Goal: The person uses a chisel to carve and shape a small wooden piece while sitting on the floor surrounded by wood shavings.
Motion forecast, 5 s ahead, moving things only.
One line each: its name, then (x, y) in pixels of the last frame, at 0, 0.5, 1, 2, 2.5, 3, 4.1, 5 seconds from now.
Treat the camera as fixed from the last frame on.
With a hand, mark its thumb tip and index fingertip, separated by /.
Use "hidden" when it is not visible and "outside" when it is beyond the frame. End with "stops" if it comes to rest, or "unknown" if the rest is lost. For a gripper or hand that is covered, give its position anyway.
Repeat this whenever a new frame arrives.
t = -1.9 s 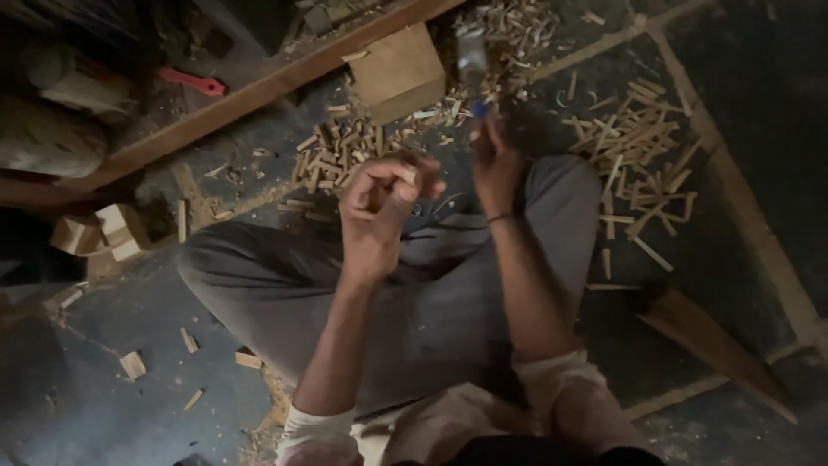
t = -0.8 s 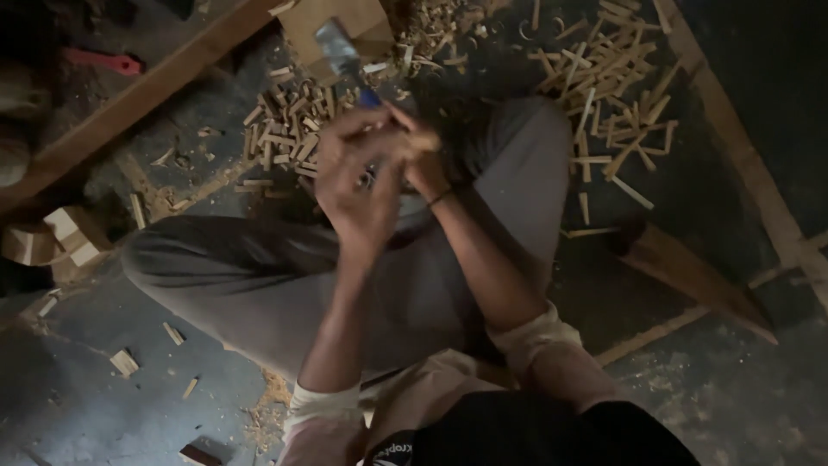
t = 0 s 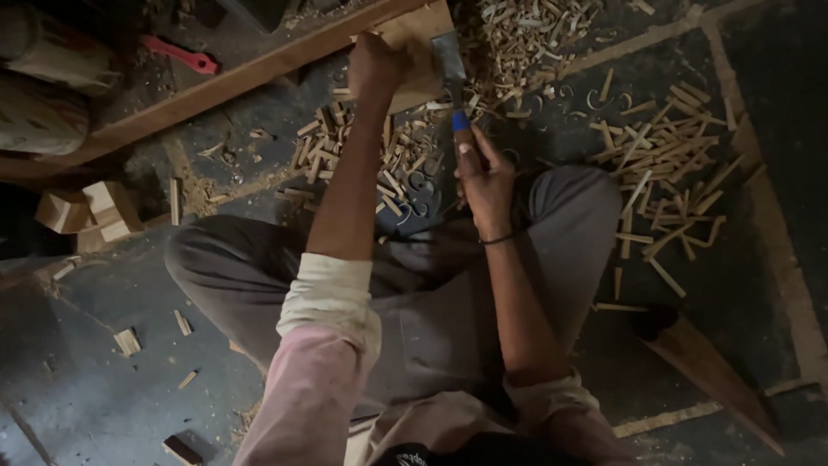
chisel with blue collar: (459, 120) (451, 123) (427, 115) (459, 106) (401, 136) (466, 145) (438, 152) (450, 153)
small wooden stick: hidden hidden hidden hidden (420, 135) (447, 201) hidden (705, 321)
left hand: (409, 50)/(381, 52) (397, 25)/(373, 20) (404, 31)/(357, 18) (401, 30)/(368, 19) (416, 158)/(413, 151) (451, 228)/(439, 219) (622, 281)/(645, 256) (381, 189)/(379, 192)
right hand: (464, 146)/(472, 122) (457, 149)/(462, 124) (437, 138)/(438, 115) (469, 134)/(474, 111) (421, 171)/(428, 141) (469, 170)/(477, 148) (449, 178)/(453, 152) (463, 175)/(463, 157)

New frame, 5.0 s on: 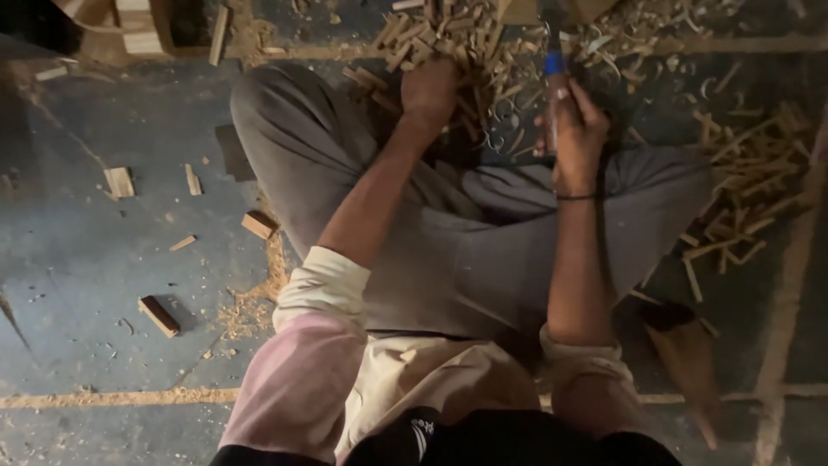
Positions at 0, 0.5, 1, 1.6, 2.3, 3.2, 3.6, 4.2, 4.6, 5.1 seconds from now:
chisel with blue collar: (555, 62) (550, 56) (550, 56) (564, 53) (534, 40) (567, 30) (562, 29) outside (599, 24) (597, 36)
small wooden stick: hidden hidden (457, 12) outside hidden outside outside outside outside outside
left hand: (444, 87)/(439, 90) (466, 78)/(443, 76) (443, 33)/(448, 20) outside outside (583, 39)/(587, 14) (621, 49)/(577, 62) outside outside outside
right hand: (563, 91)/(564, 73) (558, 83)/(562, 66) (559, 86)/(563, 67) (564, 84)/(571, 70) (536, 79)/(542, 61) (550, 95)/(569, 64) (560, 84)/(543, 90) (578, 2)/outside (588, 74)/(614, 42) (583, 84)/(608, 51)

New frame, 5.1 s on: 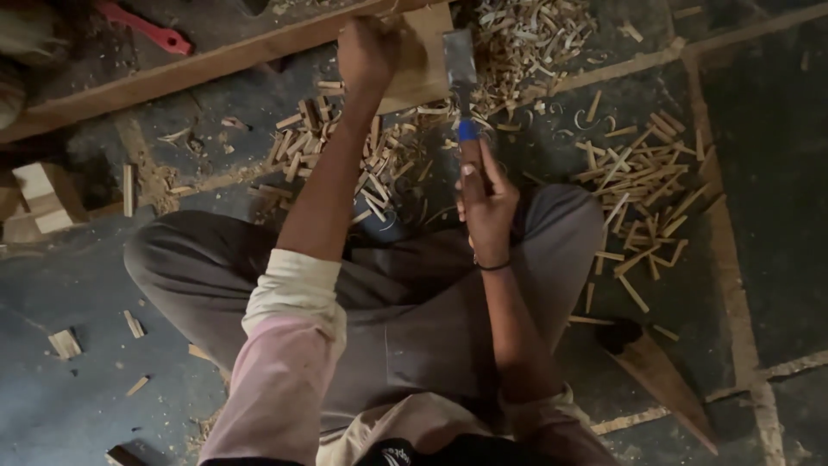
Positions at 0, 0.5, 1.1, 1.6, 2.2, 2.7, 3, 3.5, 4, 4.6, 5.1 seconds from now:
chisel with blue collar: (467, 131) (445, 140) (440, 141) (450, 166) (478, 151) (461, 151) (438, 155) (429, 134) (427, 82) (430, 131) (428, 124)
small wooden stick: (393, 8) (389, 21) (378, 54) (378, 54) (378, 54) (386, 38) (392, 41) (404, 46) (404, 46) (404, 46) hidden
left hand: (396, 26)/(386, 36) (397, 19)/(381, 18) (491, 142)/(474, 157) (497, 158)/(497, 153) (402, 78)/(388, 77) (382, 45)/(372, 48) (392, 43)/(372, 42) (466, 138)/(454, 118) (456, 68)/(467, 50) (476, 117)/(451, 137) (437, 126)/(447, 130)
right hand: (467, 168)/(480, 138) (451, 176)/(458, 144) (450, 194)/(441, 188) (453, 204)/(451, 182) (476, 185)/(493, 156) (460, 187)/(473, 158) (444, 194)/(451, 162) (433, 181)/(442, 153) (431, 115)/(437, 89) (439, 181)/(445, 155) (436, 168)/(444, 138)

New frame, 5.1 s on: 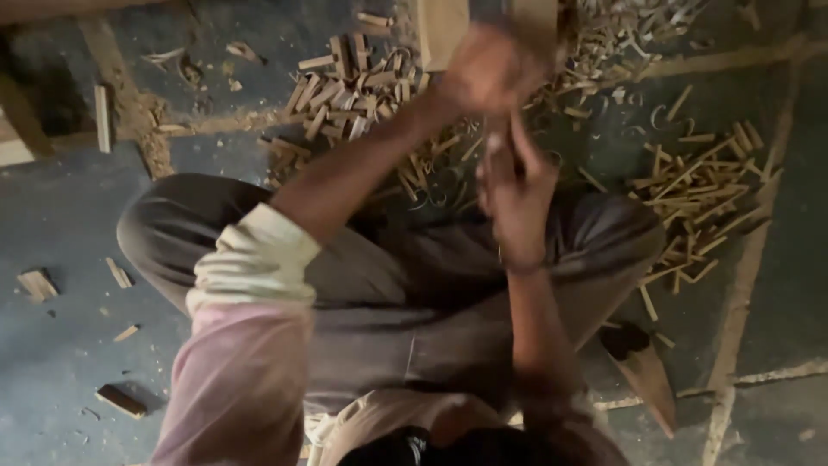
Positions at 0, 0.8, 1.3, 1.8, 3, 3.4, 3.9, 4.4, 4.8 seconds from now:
chisel with blue collar: (495, 84) (527, 137) (471, 124) (579, 125) (527, 152) (515, 153) (507, 151) (509, 157) (494, 159)
small wooden stick: hidden hidden (503, 223) (533, 362) hidden hidden hidden hidden hidden
left hand: (508, 89)/(514, 93) outside (495, 236)/(509, 214) (513, 339)/(538, 346) (333, 204)/(339, 189) (384, 208)/(382, 201) (399, 181)/(401, 172) (334, 155)/(331, 136) (359, 191)/(353, 167)
right hand: (497, 143)/(510, 104) (517, 182)/(538, 148) (463, 162)/(486, 133) (554, 168)/(581, 139) (529, 190)/(534, 165) (511, 183)/(514, 161) (500, 190)/(515, 161) (503, 192)/(514, 168) (492, 194)/(506, 175)

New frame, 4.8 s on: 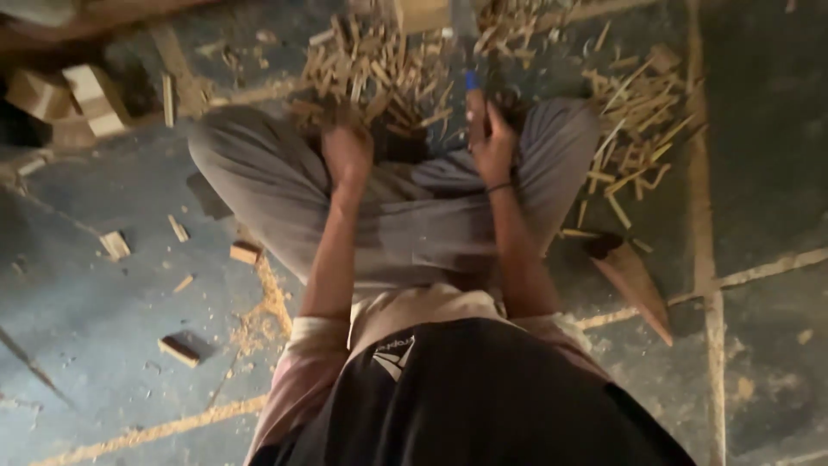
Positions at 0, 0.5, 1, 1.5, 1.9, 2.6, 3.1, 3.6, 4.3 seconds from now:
chisel with blue collar: (472, 80) (479, 87) (472, 70) (482, 66) stops
left hand: (357, 125)/(349, 102) (382, 139)/(374, 139) (393, 124)/(392, 115) (347, 51)/(341, 51) (341, 48)/(336, 46) (370, 55)/(365, 50) (377, 43)/(354, 4) (330, 14)/(335, 13) (361, 41)/(355, 34)

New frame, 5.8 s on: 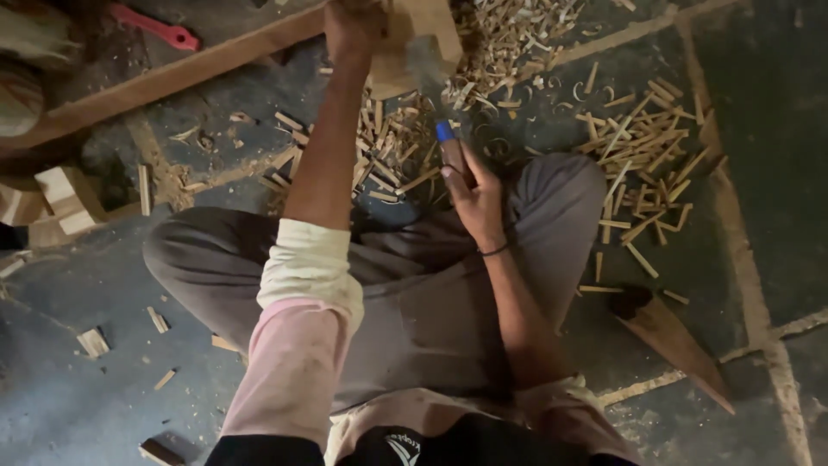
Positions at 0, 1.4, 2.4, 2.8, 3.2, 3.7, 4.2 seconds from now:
chisel with blue collar: (444, 131) (430, 110) (475, 114) (455, 117) (442, 118) (430, 115) (459, 101)
small wooden stick: hidden hidden (389, 23) (394, 20) (399, 16) (405, 11) (405, 11)
right hand: (447, 170)/(456, 141) (435, 146)/(440, 109) (473, 153)/(482, 126) (457, 150)/(465, 124) (449, 154)/(455, 126) (437, 147)/(442, 119) (458, 134)/(472, 104)

